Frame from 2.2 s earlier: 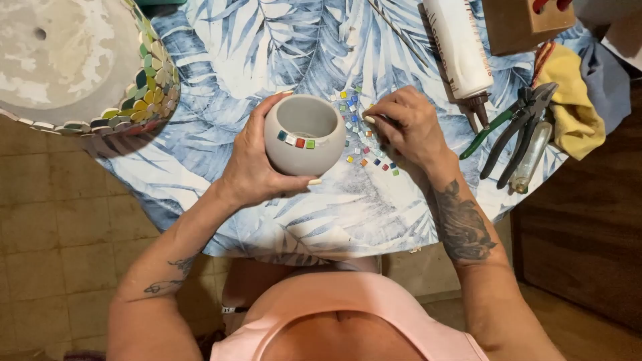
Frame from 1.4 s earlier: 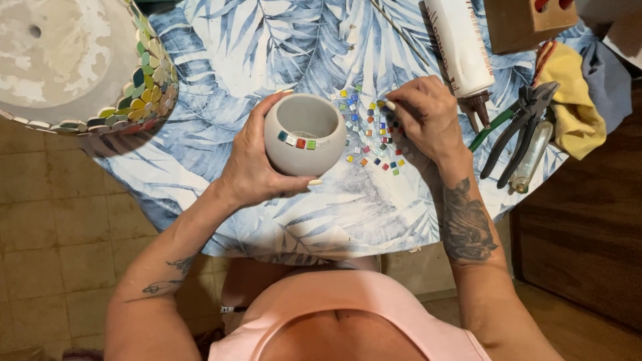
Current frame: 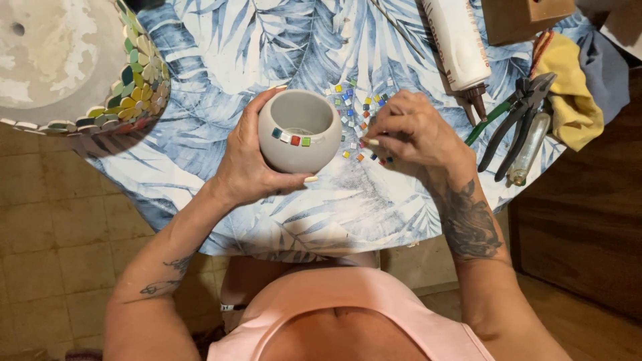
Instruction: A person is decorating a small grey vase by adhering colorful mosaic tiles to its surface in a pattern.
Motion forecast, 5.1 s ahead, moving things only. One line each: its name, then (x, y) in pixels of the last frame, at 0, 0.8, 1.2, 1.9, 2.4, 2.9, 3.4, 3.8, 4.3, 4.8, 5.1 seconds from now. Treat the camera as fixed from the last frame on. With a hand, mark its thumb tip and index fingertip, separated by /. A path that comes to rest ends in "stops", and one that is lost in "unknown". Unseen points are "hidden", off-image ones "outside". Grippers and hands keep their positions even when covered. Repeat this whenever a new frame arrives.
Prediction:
orange mosaic tile: (360, 157) (360, 159) (355, 155) (310, 141) (309, 142) (309, 142) hidden hidden hidden (315, 144) (315, 143)
right hand: (373, 140)/(370, 139) (361, 159)/(368, 154) (351, 158)/(362, 151) (311, 144)/(317, 130) (312, 144)/(313, 135) (311, 145)/(313, 136) (310, 146)/(315, 140) (311, 147)/(321, 144) (312, 147)/(319, 142) (327, 156)/(327, 116) (336, 156)/(330, 151)

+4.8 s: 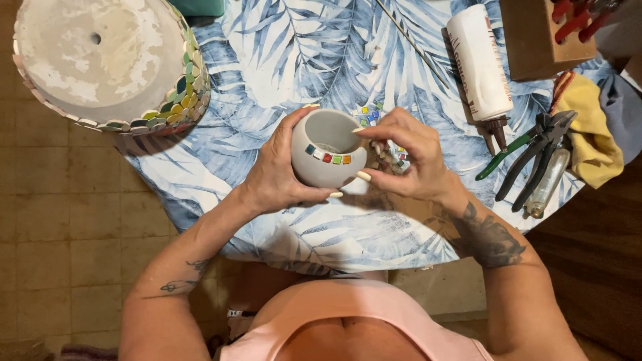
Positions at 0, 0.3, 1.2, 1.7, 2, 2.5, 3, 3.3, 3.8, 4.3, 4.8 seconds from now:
right hand: (357, 171)/(361, 134) (367, 172)/(361, 167) (356, 168)/(354, 145) (349, 165)/(344, 150) (349, 163)/(344, 154) (348, 163)/(343, 155) (347, 162)/(342, 154) (346, 162)/(342, 154) (348, 164)/(343, 158) (367, 167)/(362, 170) (365, 162)/(358, 169)

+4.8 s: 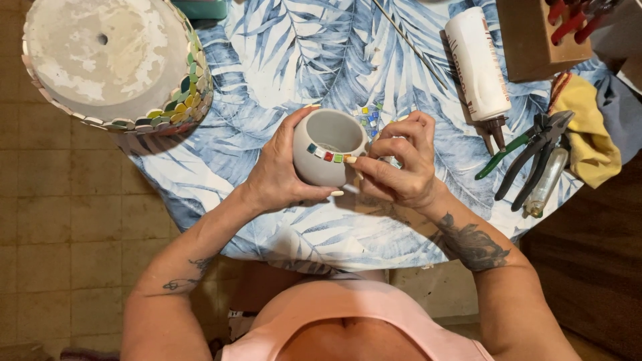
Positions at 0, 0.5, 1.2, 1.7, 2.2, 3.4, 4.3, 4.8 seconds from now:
white glue bottle: (478, 70) (478, 70) (478, 70) (478, 70) (478, 70) (475, 64) (505, 117) (504, 115)
orange mosaic tile: (347, 158) (346, 160) (347, 163) (349, 170) (352, 183) (337, 152) (332, 148) (333, 148)
left hand: (335, 195)/(309, 110) (336, 195)/(312, 110) (338, 196)/(315, 109) (339, 197)/(316, 114) (342, 202)/(319, 125) (329, 192)/(304, 112) stops
right hand: (365, 159)/(358, 166) (360, 167)/(359, 150) (350, 167)/(346, 156) (345, 185)/(348, 158) (346, 193)/(348, 169) (468, 95)/(502, 92) (419, 160)/(463, 87) (421, 162)/(460, 87)

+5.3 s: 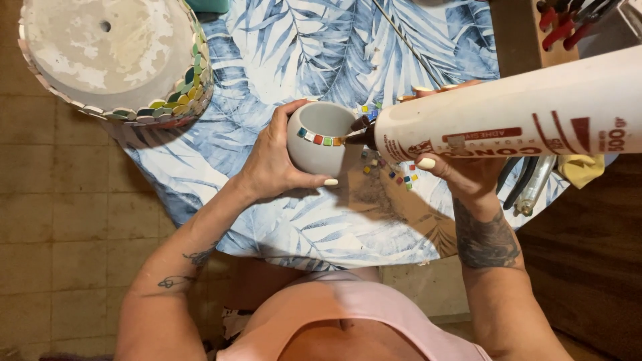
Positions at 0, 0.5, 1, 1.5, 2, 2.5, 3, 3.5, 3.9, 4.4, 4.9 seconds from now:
small grey round vase: (323, 139) (324, 139) (325, 139) (325, 140) (325, 139) (326, 139) (329, 140) (331, 140) (342, 138) (350, 139) (349, 139)
white glue bottle: (512, 114) (513, 116) (514, 117) (514, 117) (515, 117) (520, 116) (539, 77) (456, 81) (471, 74) stops
orange mosaic tile: (337, 141) (337, 141) (338, 142) (338, 142) (338, 142) (338, 142) (340, 142) (351, 143) (371, 136) hidden hidden
left hand: (330, 182)/(306, 103) (330, 181)/(306, 103) (331, 182)/(307, 103) (332, 182)/(308, 103) (331, 183)/(307, 102) (332, 182)/(307, 103) (333, 183)/(307, 103) (341, 184)/(307, 105) (362, 174)/(308, 107) (368, 175)/(318, 108) (368, 176)/(318, 106)
right hand: (426, 159)/(468, 88) (427, 160)/(470, 89) (436, 163)/(470, 90) (440, 162)/(466, 92) (484, 145)/(471, 89) (432, 153)/(481, 89) (461, 114)/(508, 65) (449, 108)/(489, 76) (386, 120)/(357, 123) (362, 146)/(358, 147) (361, 149)/(361, 147)

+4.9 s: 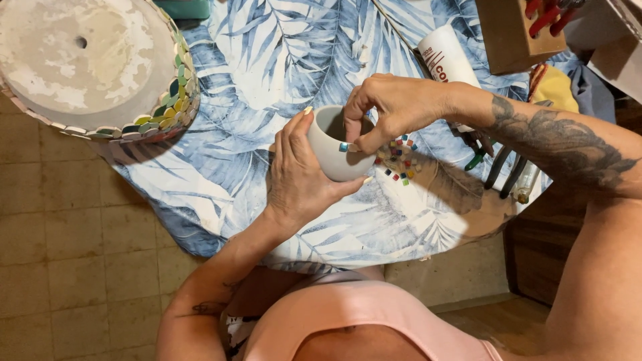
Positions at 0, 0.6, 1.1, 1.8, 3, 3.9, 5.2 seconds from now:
small grey round vase: (342, 143) (342, 143) (338, 144) (331, 147) (325, 147) stops
orange mosaic tile: hidden hidden (368, 147) (349, 161) (329, 158) (333, 158) (335, 159)
yellow mosaic tile: (356, 108) (356, 108) (356, 108) (356, 108) (356, 108) (363, 158) (343, 158)
left hand: (363, 179)/(308, 112) (363, 179)/(307, 112) (358, 182)/(306, 113) (341, 194)/(308, 112) (340, 183)/(292, 121) (342, 188)/(290, 124) (341, 188)/(288, 123)
right hand: (355, 154)/(354, 151) (358, 153)/(356, 151) (376, 112)/(349, 106) (407, 159)/(413, 165) (375, 95)/(374, 90) (361, 166)/(369, 153) (343, 160)/(346, 154)

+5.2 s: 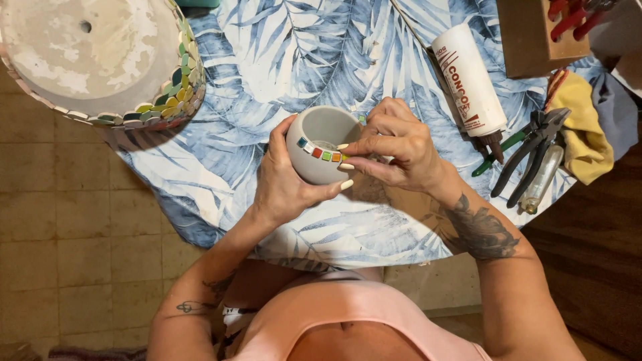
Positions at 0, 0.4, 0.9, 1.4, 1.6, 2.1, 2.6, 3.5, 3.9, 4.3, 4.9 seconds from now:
orange mosaic tile: (336, 156) (337, 159) (337, 159) (335, 160) (336, 160) (336, 160) (336, 159) (326, 156) (326, 160) (323, 158) (321, 157)
yellow mosaic tile: (344, 156) (344, 157) (345, 158) (345, 159) (345, 159) (346, 158) (346, 158) (336, 157) (336, 161) (333, 159) (331, 158)
right hand: (344, 158)/(347, 152) (342, 161)/(348, 155) (342, 162)/(352, 158) (358, 167)/(361, 146) (365, 174)/(361, 169) (366, 172)/(357, 167) (364, 174)/(358, 168) (481, 128)/(454, 150) (395, 157)/(391, 147) (365, 152)/(372, 149) (372, 152)/(372, 147)

